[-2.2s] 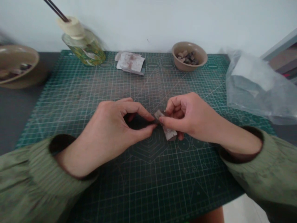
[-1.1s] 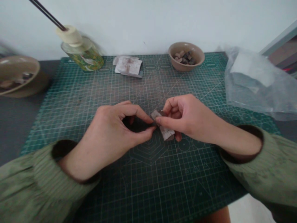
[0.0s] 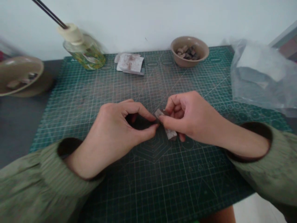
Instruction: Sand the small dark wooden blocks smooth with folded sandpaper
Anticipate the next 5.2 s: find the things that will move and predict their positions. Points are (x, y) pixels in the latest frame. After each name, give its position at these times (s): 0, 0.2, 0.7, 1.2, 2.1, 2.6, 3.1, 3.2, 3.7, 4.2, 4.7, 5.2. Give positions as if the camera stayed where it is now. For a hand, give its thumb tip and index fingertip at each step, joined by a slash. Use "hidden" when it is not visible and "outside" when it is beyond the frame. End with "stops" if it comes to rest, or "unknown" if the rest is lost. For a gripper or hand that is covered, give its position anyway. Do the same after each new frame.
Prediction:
right hand: (160, 126)/(167, 122) (159, 127)/(167, 122) (158, 124)/(166, 121) (160, 125)/(166, 122) (159, 124)/(166, 123) (159, 126)/(166, 122) (161, 125)/(168, 122) (161, 124)/(169, 121) (159, 124)/(167, 121) (162, 124)/(169, 121) (156, 122)/(171, 121) (151, 129)/(170, 126)

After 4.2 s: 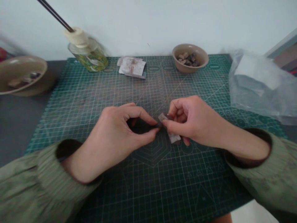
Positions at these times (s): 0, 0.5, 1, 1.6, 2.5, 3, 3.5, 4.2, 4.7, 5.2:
folded sandpaper piece: (170, 128) (171, 126) (170, 132) (169, 133) (170, 135) (171, 134) (170, 131) (170, 129) (169, 132) (172, 133)
right hand: (163, 127)/(170, 124) (157, 124)/(172, 124) (152, 131)/(170, 129) (153, 133)/(170, 130) (156, 133)/(171, 130) (158, 130)/(170, 129) (156, 131)/(171, 129) (158, 130)/(171, 129) stops

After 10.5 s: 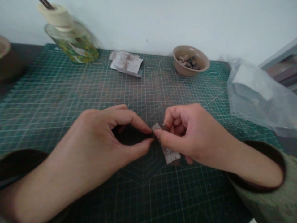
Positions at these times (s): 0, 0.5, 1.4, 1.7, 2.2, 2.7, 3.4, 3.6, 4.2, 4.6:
small dark wooden block: (153, 135) (154, 136) (157, 134) (157, 133) (156, 133) (151, 126) (151, 132) (151, 134) (156, 134) (154, 133)
folded sandpaper piece: (167, 144) (169, 145) (173, 133) (172, 137) (170, 137) (179, 121) (181, 117) (180, 118) (177, 130) (174, 140)
left hand: (146, 137)/(149, 134) (148, 138)/(152, 135) (150, 136)/(154, 135) (148, 137)/(153, 134) (151, 135)/(152, 134) (150, 130)/(158, 127) (148, 135)/(163, 122) (151, 137)/(157, 137) (151, 138)/(155, 133) (148, 137)/(152, 134)
right hand: (152, 142)/(168, 138) (156, 141)/(170, 140) (152, 129)/(177, 131) (150, 136)/(175, 135) (148, 131)/(170, 134) (158, 108)/(179, 116) (163, 101)/(181, 112) (163, 101)/(181, 113) (156, 119)/(176, 124) (151, 135)/(172, 135)

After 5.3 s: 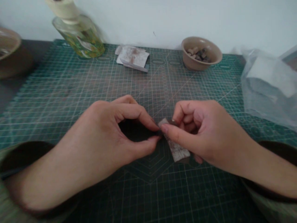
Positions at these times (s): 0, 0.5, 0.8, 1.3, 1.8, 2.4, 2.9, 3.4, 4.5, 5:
small dark wooden block: (159, 133) (161, 133) (162, 133) (163, 132) (160, 132) (163, 132) (160, 133) (163, 133) (157, 118) (161, 117)
folded sandpaper piece: (175, 141) (175, 142) (178, 144) (176, 139) (174, 140) (177, 139) (177, 142) (191, 120) (193, 114) (193, 128)
left hand: (155, 136)/(155, 132) (156, 135)/(157, 133) (157, 135)/(157, 134) (157, 134)/(157, 133) (158, 134)/(156, 132) (157, 135)/(158, 132) (155, 136)/(156, 132) (156, 137)/(156, 133) (155, 121)/(163, 117) (163, 123)/(161, 115)
right hand: (153, 138)/(177, 137) (156, 140)/(177, 139) (161, 139)/(178, 139) (161, 136)/(178, 137) (162, 135)/(178, 138) (163, 132)/(180, 136) (166, 136)/(181, 137) (167, 112)/(196, 116) (170, 104)/(196, 110) (168, 119)/(194, 122)

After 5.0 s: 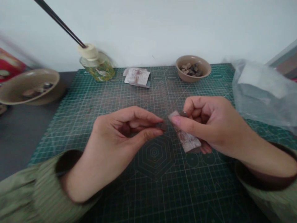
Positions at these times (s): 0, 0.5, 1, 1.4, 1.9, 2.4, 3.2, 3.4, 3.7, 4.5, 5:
small dark wooden block: (161, 126) (166, 130) (167, 131) (166, 128) (163, 129) (165, 129) (166, 133) (165, 134) (167, 138) (163, 133) (163, 135)
folded sandpaper piece: (185, 133) (182, 137) (182, 128) (193, 110) (193, 124) (200, 126) (205, 136) (216, 134) (209, 138) (180, 130) (173, 140)
left hand: (163, 130)/(161, 124) (169, 135)/(167, 132) (168, 137)/(169, 133) (169, 135)/(167, 130) (168, 135)/(165, 131) (169, 138)/(166, 133) (167, 139)/(166, 137) (169, 139)/(166, 138) (167, 143)/(164, 141) (163, 135)/(164, 131) (159, 138)/(160, 134)
right hand: (165, 127)/(187, 128) (165, 133)/(186, 130) (163, 124)/(189, 124) (186, 93)/(196, 107) (190, 117)/(203, 116) (198, 126)/(214, 126) (192, 136)/(213, 142) (205, 133)/(218, 131) (204, 136)/(210, 137) (163, 121)/(181, 126) (159, 135)/(172, 136)

